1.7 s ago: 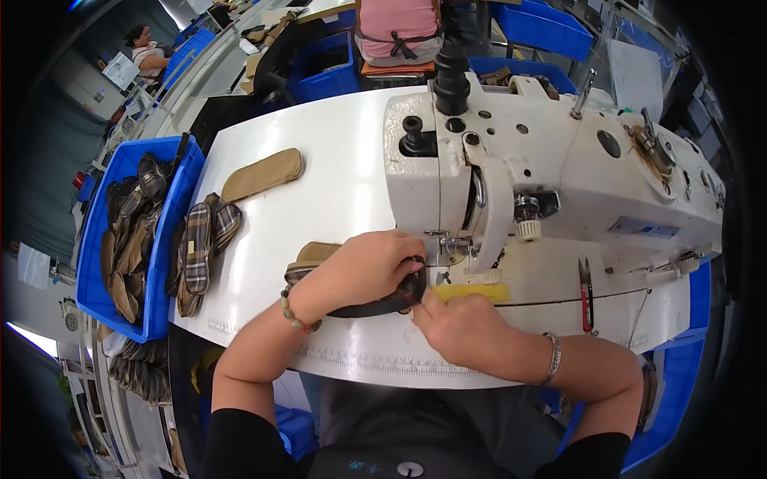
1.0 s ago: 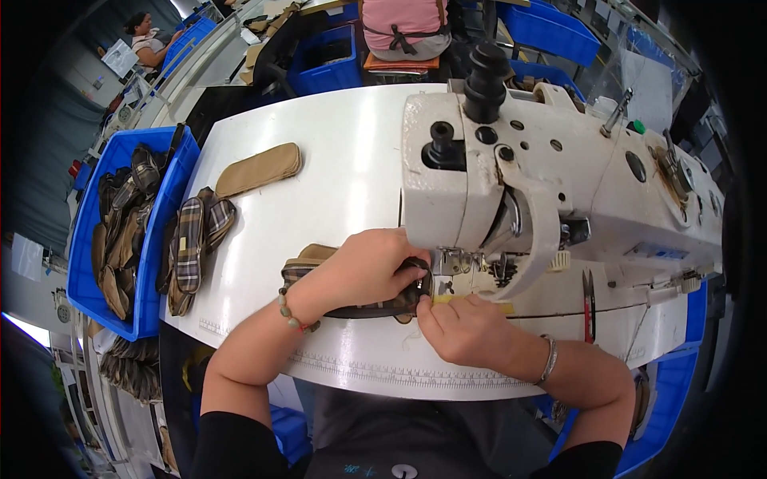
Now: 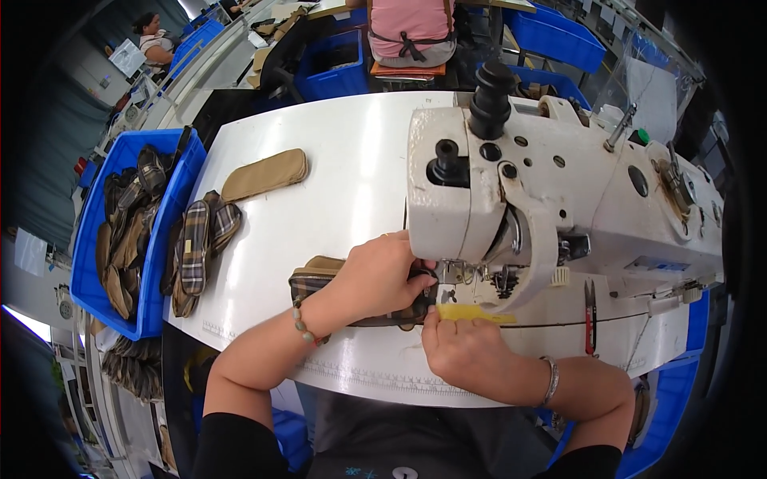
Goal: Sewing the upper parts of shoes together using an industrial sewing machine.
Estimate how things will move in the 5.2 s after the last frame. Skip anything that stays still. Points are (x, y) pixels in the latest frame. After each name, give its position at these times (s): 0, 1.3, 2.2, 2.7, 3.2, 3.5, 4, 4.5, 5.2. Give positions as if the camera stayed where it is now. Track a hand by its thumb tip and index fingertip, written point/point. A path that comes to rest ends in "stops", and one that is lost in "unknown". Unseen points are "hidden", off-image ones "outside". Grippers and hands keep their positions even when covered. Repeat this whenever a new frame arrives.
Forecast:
plaid shoe upper with tan lining: (363, 296) (380, 279) (380, 271) (377, 267) (377, 264) (378, 261) (378, 261) (377, 259) (377, 266)
left hand: (426, 279)/(424, 267) (431, 245)/(444, 230) (440, 241)/(440, 223) (430, 283)/(444, 260) (434, 276)/(441, 262) (434, 275)/(442, 262) (435, 273)/(439, 259) (431, 276)/(438, 264) (434, 269)/(439, 254)
right hand: (446, 335)/(438, 316) (464, 313)/(450, 281) (485, 280)/(464, 263) (453, 279)/(454, 278) (464, 283)/(452, 270) (471, 295)/(457, 273) (469, 305)/(459, 281) (467, 309)/(452, 279) (469, 300)/(455, 274)

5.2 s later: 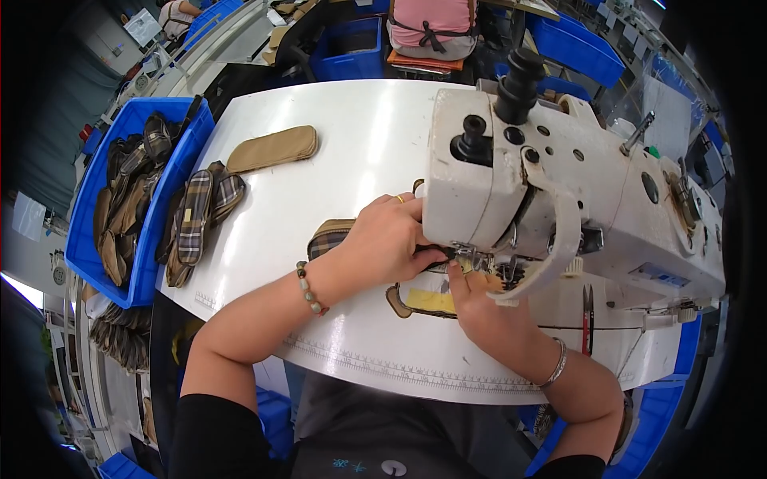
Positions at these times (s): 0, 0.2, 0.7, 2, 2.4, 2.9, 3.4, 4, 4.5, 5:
plaid shoe upper with tan lining: (380, 249) (380, 249) (381, 262) (403, 301) (395, 302) (406, 313) (406, 298) (410, 289) (413, 290) (415, 280)
left hand: (437, 258)/(444, 243) (439, 256)/(444, 240) (443, 251)/(441, 234) (438, 252)/(438, 235) (433, 254)/(432, 235) (420, 292)/(438, 277) (421, 282)/(439, 265) (406, 342)/(427, 302) (421, 328)/(433, 309) (431, 315)/(435, 298)
right hand: (469, 293)/(457, 266) (469, 292)/(457, 266) (467, 288)/(460, 261) (459, 307)/(463, 300) (427, 337)/(432, 325) (436, 341)/(444, 317) (436, 329)/(450, 311) (435, 353)/(439, 333) (430, 361)/(435, 346) (434, 349)/(440, 336)

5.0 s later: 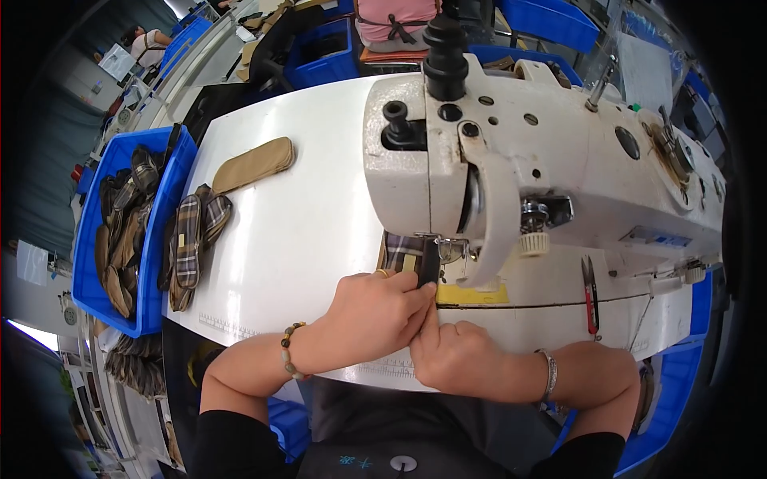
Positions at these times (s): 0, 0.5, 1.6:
plaid shoe upper with tan lining: (405, 275) (409, 244) (414, 236)
left hand: (424, 308)/(427, 291) (405, 297)/(419, 271) (411, 273)/(416, 271)
right hand: (433, 342)/(438, 328) (442, 313)/(437, 291) (451, 284)/(457, 279)

